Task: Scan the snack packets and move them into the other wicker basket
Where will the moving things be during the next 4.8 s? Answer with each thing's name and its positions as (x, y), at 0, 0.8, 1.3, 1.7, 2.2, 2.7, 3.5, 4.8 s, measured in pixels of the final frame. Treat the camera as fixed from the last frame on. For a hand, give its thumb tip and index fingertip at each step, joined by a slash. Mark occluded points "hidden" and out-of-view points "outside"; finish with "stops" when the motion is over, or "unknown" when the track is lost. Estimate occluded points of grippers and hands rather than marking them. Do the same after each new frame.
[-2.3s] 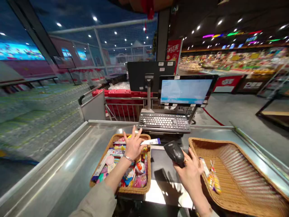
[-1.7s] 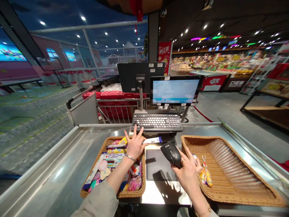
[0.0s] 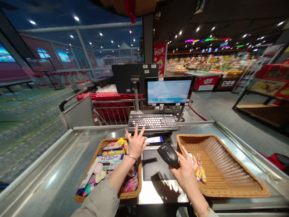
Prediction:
black handheld barcode scanner: (168, 155) (168, 156) (179, 155) (191, 156) (203, 155) (215, 158) (233, 166) (176, 146)
white and purple snack packet: (153, 140) (152, 138) (159, 139) (167, 140) (174, 143) (180, 148) (194, 165) (194, 165)
left hand: (148, 142)/(147, 140) (146, 140)/(146, 139) (155, 140)/(153, 138) (163, 140)/(161, 137) (171, 140)/(170, 138) (179, 143)/(178, 139) (190, 142)/(200, 136) (148, 146)/(148, 136)
right hand: (172, 164)/(169, 158) (173, 165)/(169, 158) (180, 163)/(179, 159) (190, 162)/(191, 159) (199, 161)/(202, 159) (212, 163)/(214, 163) (229, 171)/(232, 172) (175, 152)/(176, 150)

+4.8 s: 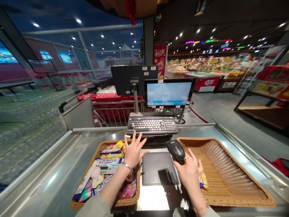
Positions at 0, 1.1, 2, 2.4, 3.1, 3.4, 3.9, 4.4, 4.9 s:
black handheld barcode scanner: (176, 151) (152, 154) (145, 157) (145, 158) (148, 157) (148, 157) (148, 158) (150, 159) (151, 160)
teal and pink snack packet: (107, 169) (107, 169) (107, 169) (109, 171) (119, 165) (119, 166) (124, 156) (132, 151) (135, 149)
left hand: (147, 150)/(147, 139) (117, 165)/(117, 154) (105, 176)/(104, 168) (106, 175)/(107, 168) (117, 169)/(116, 161) (117, 170)/(116, 161) (122, 160)/(121, 152) (128, 154)/(128, 147) (131, 152)/(131, 145)
right hand: (175, 158)/(176, 155) (154, 163)/(153, 159) (146, 166)/(147, 163) (146, 167)/(147, 164) (149, 166)/(149, 162) (149, 166)/(149, 162) (151, 166)/(149, 161) (155, 168)/(151, 163) (156, 170)/(153, 164)

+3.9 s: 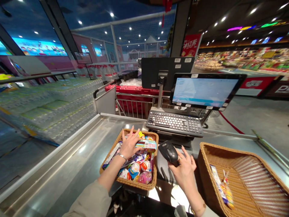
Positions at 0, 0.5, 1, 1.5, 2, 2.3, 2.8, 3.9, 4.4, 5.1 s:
black handheld barcode scanner: (168, 153) (171, 154) (172, 155) (172, 155) (173, 156) (173, 156) (176, 155) (199, 159) (215, 166) (240, 179)
teal and pink snack packet: (146, 145) (155, 142) (158, 141) (158, 141) (159, 140) (159, 140) (162, 140) (179, 143) (189, 147) (202, 154)
left hand: (142, 148)/(142, 140) (148, 144)/(148, 138) (151, 143)/(152, 137) (153, 143)/(152, 136) (153, 143)/(153, 136) (154, 143)/(153, 136) (156, 143)/(156, 135) (173, 144)/(174, 136) (184, 147)/(186, 138) (200, 153)/(203, 144)
right hand: (171, 161)/(169, 156) (175, 165)/(172, 158) (177, 167)/(173, 160) (177, 167)/(173, 160) (177, 166)/(174, 161) (177, 166)/(174, 160) (181, 167)/(177, 161) (201, 170)/(200, 161) (212, 175)/(215, 168) (231, 184)/(236, 182)

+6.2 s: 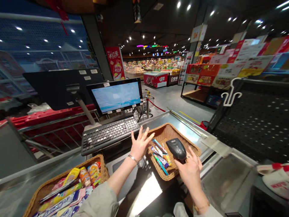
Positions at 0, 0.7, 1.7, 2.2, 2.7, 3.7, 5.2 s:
black handheld barcode scanner: (177, 149) (153, 148) (115, 166) (107, 173) (104, 173) (109, 170) (111, 170)
white and purple snack packet: (61, 208) (61, 208) (61, 208) (61, 208) (59, 212) (52, 202) (68, 208)
left hand: (151, 144)/(154, 134) (129, 154)/(126, 140) (89, 193)/(78, 177) (65, 215)/(52, 201) (63, 212)/(63, 206) (51, 196)/(59, 194) (76, 197)/(78, 193)
right hand: (175, 156)/(177, 153) (152, 156)/(155, 151) (117, 176)/(118, 169) (109, 182)/(109, 176) (106, 183)/(107, 177) (111, 180)/(111, 174) (113, 179)/(113, 172)

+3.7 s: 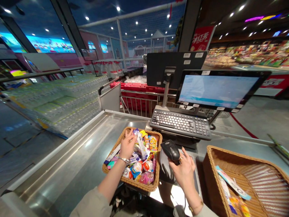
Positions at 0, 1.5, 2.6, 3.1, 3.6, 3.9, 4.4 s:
black handheld barcode scanner: (171, 151) (172, 153) (170, 151) (171, 152) (175, 154) (177, 153) (178, 155)
white and purple snack packet: (140, 142) (142, 152) (139, 153) (142, 153) (151, 143) (157, 139) (162, 139)
left hand: (137, 137)/(139, 139) (143, 148)/(145, 146) (134, 159)/(134, 154) (136, 158)/(136, 154) (145, 147)/(145, 143) (150, 142)/(150, 138) (156, 141)/(155, 137)
right hand: (171, 160)/(171, 155) (173, 161)/(173, 155) (171, 160)/(171, 155) (173, 161)/(172, 155) (176, 162)/(176, 157) (178, 163)/(178, 158) (180, 165)/(179, 159)

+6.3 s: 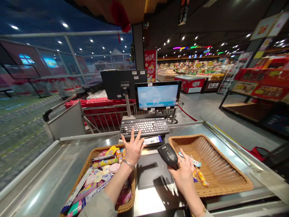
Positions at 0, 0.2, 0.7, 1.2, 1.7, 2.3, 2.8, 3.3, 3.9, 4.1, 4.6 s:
black handheld barcode scanner: (168, 156) (174, 155) (189, 157) (206, 162) (214, 164) (185, 153) (159, 152) (145, 157) (142, 158) stops
white and purple snack packet: (152, 140) (156, 140) (167, 142) (177, 150) (185, 154) stops
left hand: (145, 144)/(145, 139) (151, 143)/(150, 138) (164, 142)/(164, 139) (173, 146)/(174, 143) (178, 146)/(186, 139) (157, 152)/(154, 138) (131, 161)/(127, 148) (109, 172)/(105, 159) (105, 169)/(105, 162) (105, 168)/(106, 160) (104, 165)/(106, 162)
right hand: (169, 164)/(169, 157) (174, 164)/(175, 157) (185, 164)/(190, 158) (202, 168)/(206, 165) (211, 170)/(213, 168) (183, 159)/(185, 156) (158, 160)/(161, 157) (145, 165)/(147, 162) (142, 165)/(144, 163) stops

